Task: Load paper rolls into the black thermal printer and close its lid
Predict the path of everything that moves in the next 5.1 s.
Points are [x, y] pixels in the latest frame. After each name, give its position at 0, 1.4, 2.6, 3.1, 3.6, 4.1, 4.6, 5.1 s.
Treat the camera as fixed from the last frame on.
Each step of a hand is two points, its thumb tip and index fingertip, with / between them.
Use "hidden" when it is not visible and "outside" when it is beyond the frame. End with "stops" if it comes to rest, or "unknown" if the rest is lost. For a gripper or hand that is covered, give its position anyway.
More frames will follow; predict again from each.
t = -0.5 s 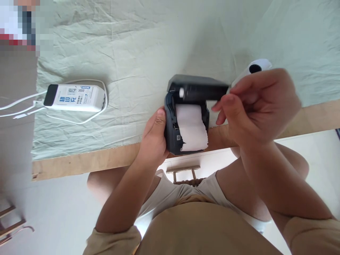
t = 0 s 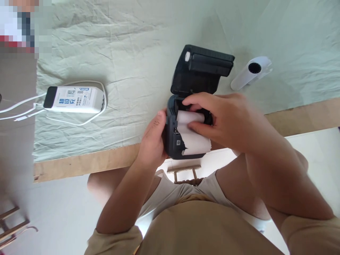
white paper roll with narrow core: [190, 120] [224, 96] stops
white paper roll with wide black core: [248, 74] [249, 73] [245, 84] [254, 80] [320, 54] [207, 107] [197, 95] [194, 110]
left hand: [173, 104]/[181, 115] [162, 102]/[178, 113] [159, 100]/[179, 112] [159, 100]/[180, 114] [162, 102]/[178, 113] [185, 118]/[180, 111] [187, 118]/[179, 111] [190, 121]/[179, 110]
right hand: [193, 124]/[183, 112] [244, 85]/[247, 73] [234, 98]/[240, 79] [245, 95]/[250, 59] [280, 71]/[300, 48] [196, 97]/[185, 91] [205, 102]/[178, 89] [203, 115]/[195, 109]

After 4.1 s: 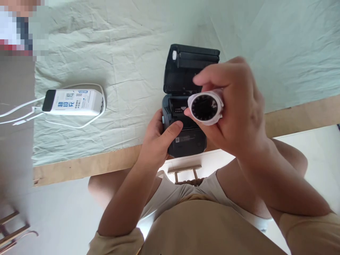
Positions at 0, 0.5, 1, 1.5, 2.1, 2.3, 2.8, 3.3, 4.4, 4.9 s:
white paper roll with wide black core: [206, 108] [195, 96] [192, 111] [193, 105] [189, 122] [188, 125] [190, 127] [197, 144] [193, 144] [192, 121]
left hand: [184, 119]/[179, 112] [186, 119]/[178, 112] [188, 122]/[178, 111] [188, 123]/[177, 111] [184, 118]/[177, 111] [184, 118]/[178, 113] [189, 130]/[178, 113] [188, 128]/[179, 112] [179, 111]/[174, 120] [174, 108]/[178, 113]
right hand: [194, 98]/[183, 93] [204, 102]/[176, 91] [202, 115]/[193, 110] [203, 114]/[199, 112] [211, 124]/[205, 134] [208, 132]/[202, 143] [214, 109]/[215, 95] [201, 112]/[228, 125] [203, 134]/[232, 126] [203, 113]/[200, 114]

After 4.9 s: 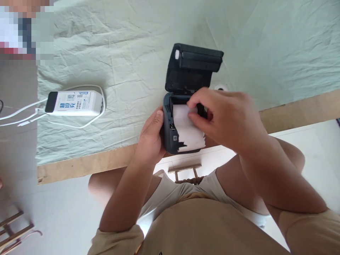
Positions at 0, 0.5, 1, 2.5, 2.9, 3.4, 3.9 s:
white paper roll with narrow core: [221, 89] [221, 89] [221, 89] [211, 101] [229, 90] [188, 111] [187, 115]
white paper roll with wide black core: [187, 119] [291, 56] [250, 79] [238, 80] stops
left hand: [170, 107]/[175, 112] [168, 107]/[174, 112] [167, 106]/[177, 112] [166, 107]/[176, 112] [166, 106]/[176, 114] [176, 110]/[180, 110] [177, 109]/[180, 108]
right hand: [198, 111]/[196, 112] [300, 46]/[269, 44] [227, 88]/[241, 77] [208, 111]/[199, 96] [212, 107]/[225, 85] [188, 112]/[188, 114] [195, 112]/[192, 122]

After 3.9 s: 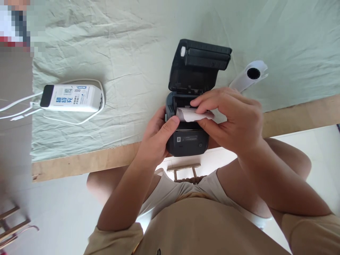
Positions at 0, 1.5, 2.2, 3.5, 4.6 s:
white paper roll with narrow core: [192, 114] [195, 141] [194, 140] [191, 125] [252, 85]
left hand: [182, 107]/[183, 106] [192, 138]/[180, 109] [183, 113]/[182, 108] [172, 105]/[175, 112] [178, 108]/[180, 110]
right hand: [201, 111]/[197, 121] [199, 118]/[191, 95] [193, 123]/[188, 94] [213, 101]/[213, 101] [226, 83]/[237, 80]

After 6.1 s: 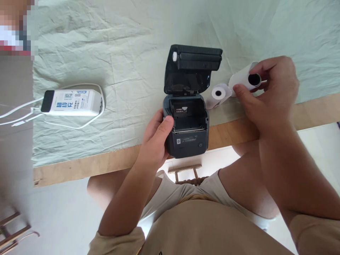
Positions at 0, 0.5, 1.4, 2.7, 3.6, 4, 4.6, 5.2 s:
white paper roll with wide black core: [245, 80] [243, 80] [251, 76] [185, 122] [192, 139] [191, 136] [188, 135] [186, 113]
left hand: [173, 111]/[180, 112] [174, 111]/[180, 112] [179, 111]/[181, 111] [191, 129]/[178, 116] [184, 118]/[179, 109] [165, 104]/[175, 107] [168, 106]/[174, 113] [165, 104]/[176, 111]
right hand: [234, 93]/[245, 74] [236, 97]/[236, 75] [238, 89]/[253, 54] [187, 148]/[192, 145] [195, 123]/[223, 128] [196, 123]/[218, 129] [205, 118]/[228, 126] [201, 100]/[199, 105]

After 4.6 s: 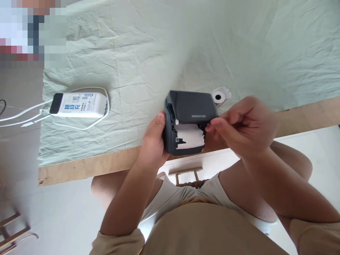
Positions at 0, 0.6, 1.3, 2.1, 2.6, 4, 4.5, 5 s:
white paper roll with narrow core: [218, 97] [218, 97] [218, 97] [218, 97] [218, 97] [221, 98] [196, 110] [190, 115]
white paper roll with wide black core: [190, 135] [188, 115] [284, 74] [248, 87] [247, 85] [253, 81] stops
left hand: [170, 108]/[176, 114] [168, 106]/[177, 113] [170, 107]/[179, 115] [169, 109]/[177, 117] [169, 107]/[179, 117] [179, 114]/[183, 114] [180, 113]/[182, 110] [184, 112]/[183, 112]
right hand: [206, 119]/[228, 127] [202, 103]/[200, 107] [304, 79]/[264, 66] [237, 97]/[239, 82] [236, 99]/[247, 69] [211, 107]/[217, 83] [198, 111]/[197, 117] [199, 111]/[198, 121]

